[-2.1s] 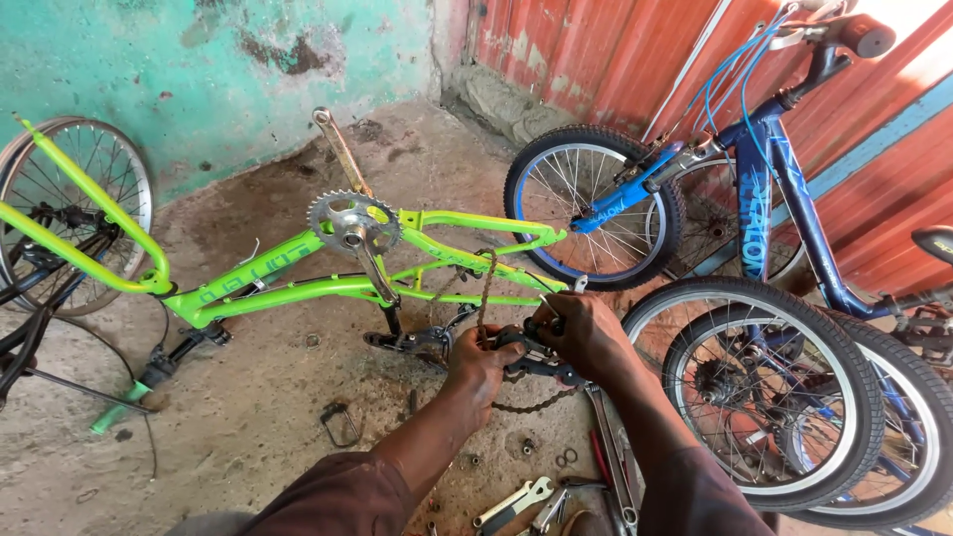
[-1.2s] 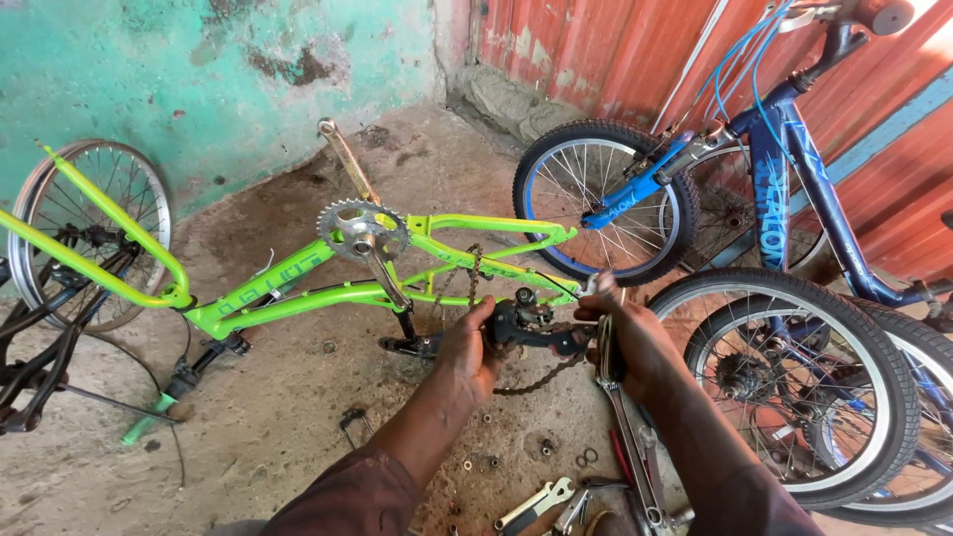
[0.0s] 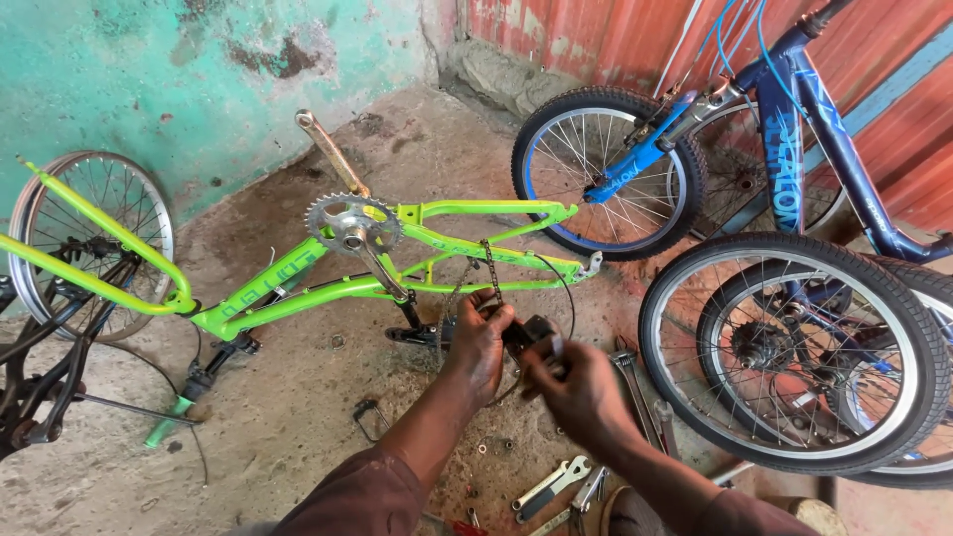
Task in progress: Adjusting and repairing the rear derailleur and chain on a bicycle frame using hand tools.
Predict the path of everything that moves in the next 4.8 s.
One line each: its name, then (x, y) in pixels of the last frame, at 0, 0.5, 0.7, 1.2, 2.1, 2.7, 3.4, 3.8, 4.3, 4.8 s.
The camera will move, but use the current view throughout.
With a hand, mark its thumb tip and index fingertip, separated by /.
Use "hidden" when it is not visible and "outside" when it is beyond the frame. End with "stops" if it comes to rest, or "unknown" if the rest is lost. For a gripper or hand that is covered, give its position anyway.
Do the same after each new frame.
black rear derailleur: (521, 333) (549, 313) (560, 303) (542, 296) (536, 302) (523, 310) (514, 313) (517, 313) (491, 309) (494, 306)
folding hex key multi-tool: (552, 354) (590, 314) (613, 322) (610, 289) (594, 302) (563, 322) (512, 356) (501, 349) (464, 333) (468, 328)
rusty bicycle chain: (493, 275) (505, 276) (509, 274) (490, 276) (488, 270) (490, 270) (489, 268) (486, 262) (421, 264) (423, 259)
left hand: (507, 308)/(490, 289) (506, 293)/(499, 289) (548, 327)/(547, 321) (544, 317)/(534, 324) (549, 320)/(531, 327) (535, 311)/(506, 320) (522, 319)/(520, 335) (520, 323)/(523, 334) (494, 331)/(487, 309) (498, 327)/(489, 298)
right hand: (524, 362)/(524, 369) (545, 322)/(556, 300) (581, 274)/(582, 283) (584, 303)/(576, 284) (559, 310)/(566, 307) (545, 330)/(556, 317) (601, 266)/(601, 259) (594, 268)/(583, 270) (573, 266)/(569, 259) (572, 268)/(568, 256)

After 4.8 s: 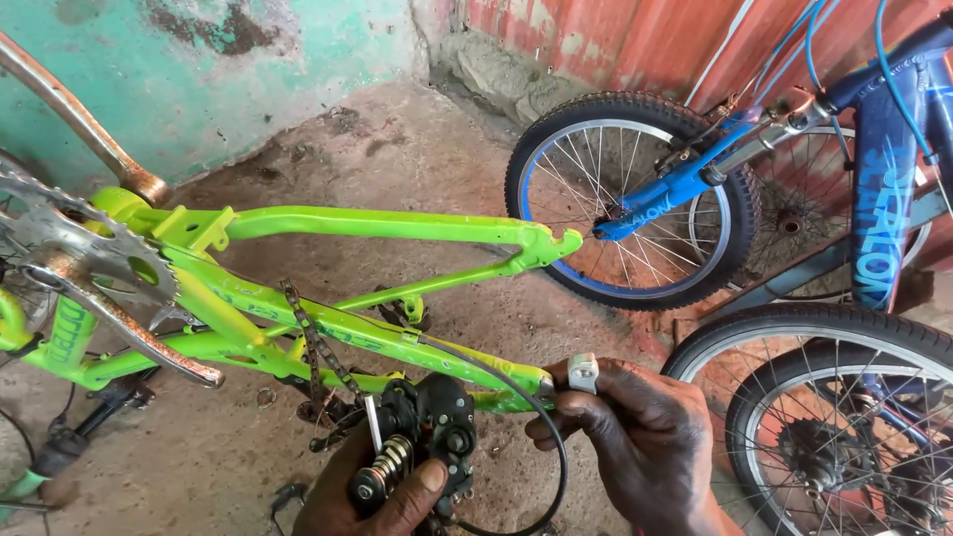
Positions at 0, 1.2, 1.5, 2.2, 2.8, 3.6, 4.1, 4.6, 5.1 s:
black rear derailleur: (432, 432) (423, 457) (425, 458) (458, 408) (515, 434) (518, 459) (490, 471) (513, 467) (498, 503)
folding hex key multi-tool: (381, 473) (379, 495) (380, 498) (420, 459) (470, 498) outside outside outside outside
rusty bicycle chain: (320, 347) (297, 371) (298, 372) (417, 335) (442, 390) (447, 378) (436, 394) (438, 399) (412, 416)
left hand: (430, 479)/(428, 411) (425, 491)/(411, 408) (423, 505)/(412, 406) (446, 463)/(443, 439) (491, 449)/(515, 460) outside/(488, 529) outside outside outside/(461, 518)
right hand: (563, 404)/(558, 376) (546, 453)/(560, 409) (551, 449)/(557, 409) (597, 359)/(589, 346) outside/(552, 435) (497, 527)/(552, 456) (532, 511)/(535, 464) (554, 525)/(552, 499) outside/(547, 494)

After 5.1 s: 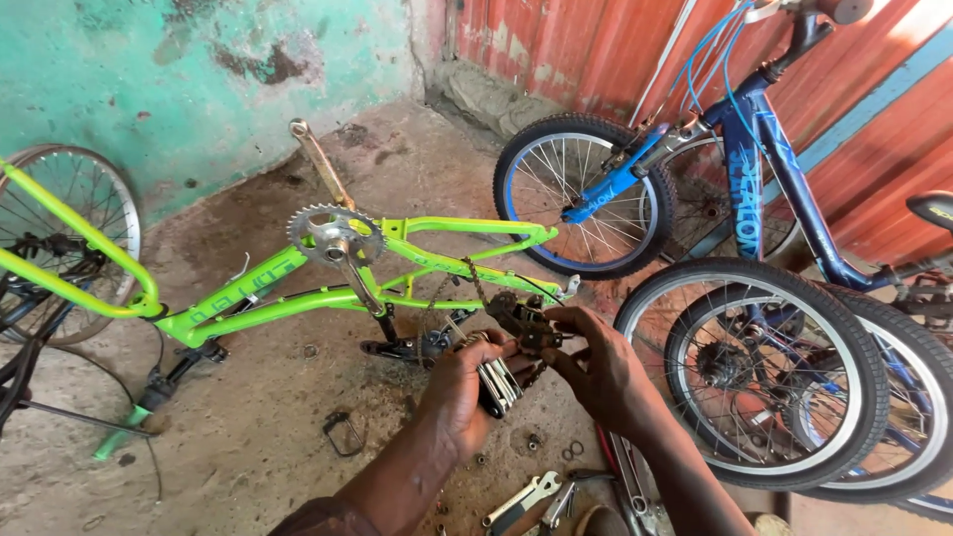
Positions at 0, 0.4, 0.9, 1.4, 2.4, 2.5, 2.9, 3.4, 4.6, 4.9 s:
black rear derailleur: (523, 323) (525, 318) (507, 328) (516, 328) (519, 330) (520, 333) (511, 341) (512, 342) (501, 335) (509, 338)
folding hex key multi-tool: (496, 383) (495, 376) (492, 391) (497, 403) (496, 386) (487, 388) (501, 391) (486, 384) (496, 381) (496, 361)
left hand: (499, 352)/(503, 340) (495, 341)/(511, 324) (500, 357)/(496, 357) (511, 370)/(502, 370) (505, 343)/(511, 333) (491, 346)/(496, 344) (506, 341)/(503, 351) (493, 346)/(492, 335) (533, 362)/(503, 329) (539, 365)/(511, 322)
right hand: (545, 357)/(546, 317) (542, 361)/(547, 322) (573, 333)/(569, 332) (535, 359)/(535, 343) (534, 361)/(538, 344) (536, 360)/(539, 346) (529, 370)/(531, 350) (528, 373)/(531, 353) (517, 372)/(517, 351) (518, 371)/(523, 356)

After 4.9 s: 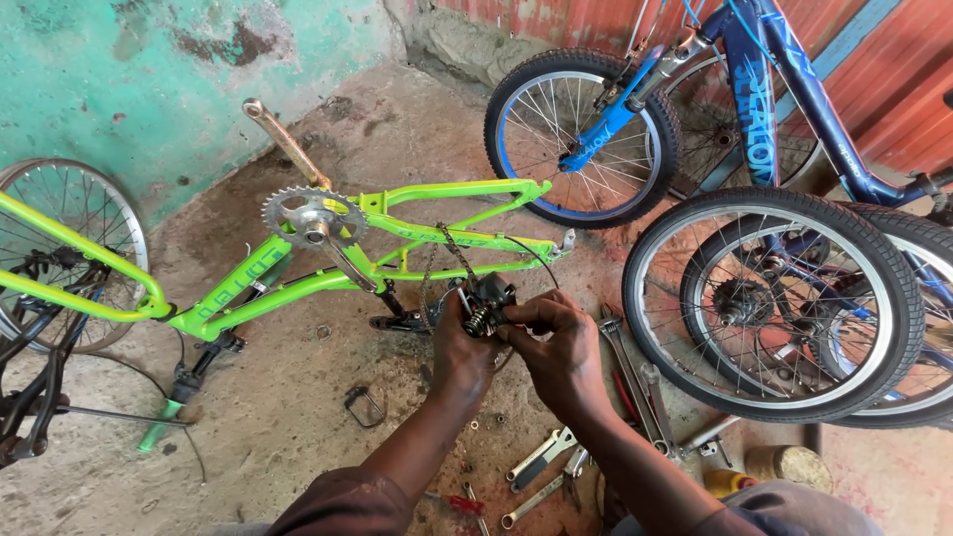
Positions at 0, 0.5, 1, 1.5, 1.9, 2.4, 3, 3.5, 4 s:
black rear derailleur: (490, 299) (491, 298) (501, 290) (509, 285) (513, 285) (503, 290) (489, 287) (488, 286) (496, 291)
folding hex key multi-tool: (479, 325) (479, 322) (478, 318) (475, 320) (476, 320) (485, 338) stops
left hand: (524, 324)/(491, 282) (485, 305)/(478, 283) (500, 312)/(484, 293) (502, 311)/(485, 289) (496, 312)/(477, 285) (503, 314)/(487, 283) (499, 304)/(485, 291) (498, 308)/(491, 300) (507, 313)/(495, 306)
right hand: (501, 332)/(505, 317) (504, 325)/(506, 312) (514, 313)/(518, 300) (529, 303)/(528, 292) (538, 296)/(535, 286) (523, 306)/(521, 295) (516, 311)/(513, 302) (478, 368)/(493, 351) (484, 358)/(493, 337)

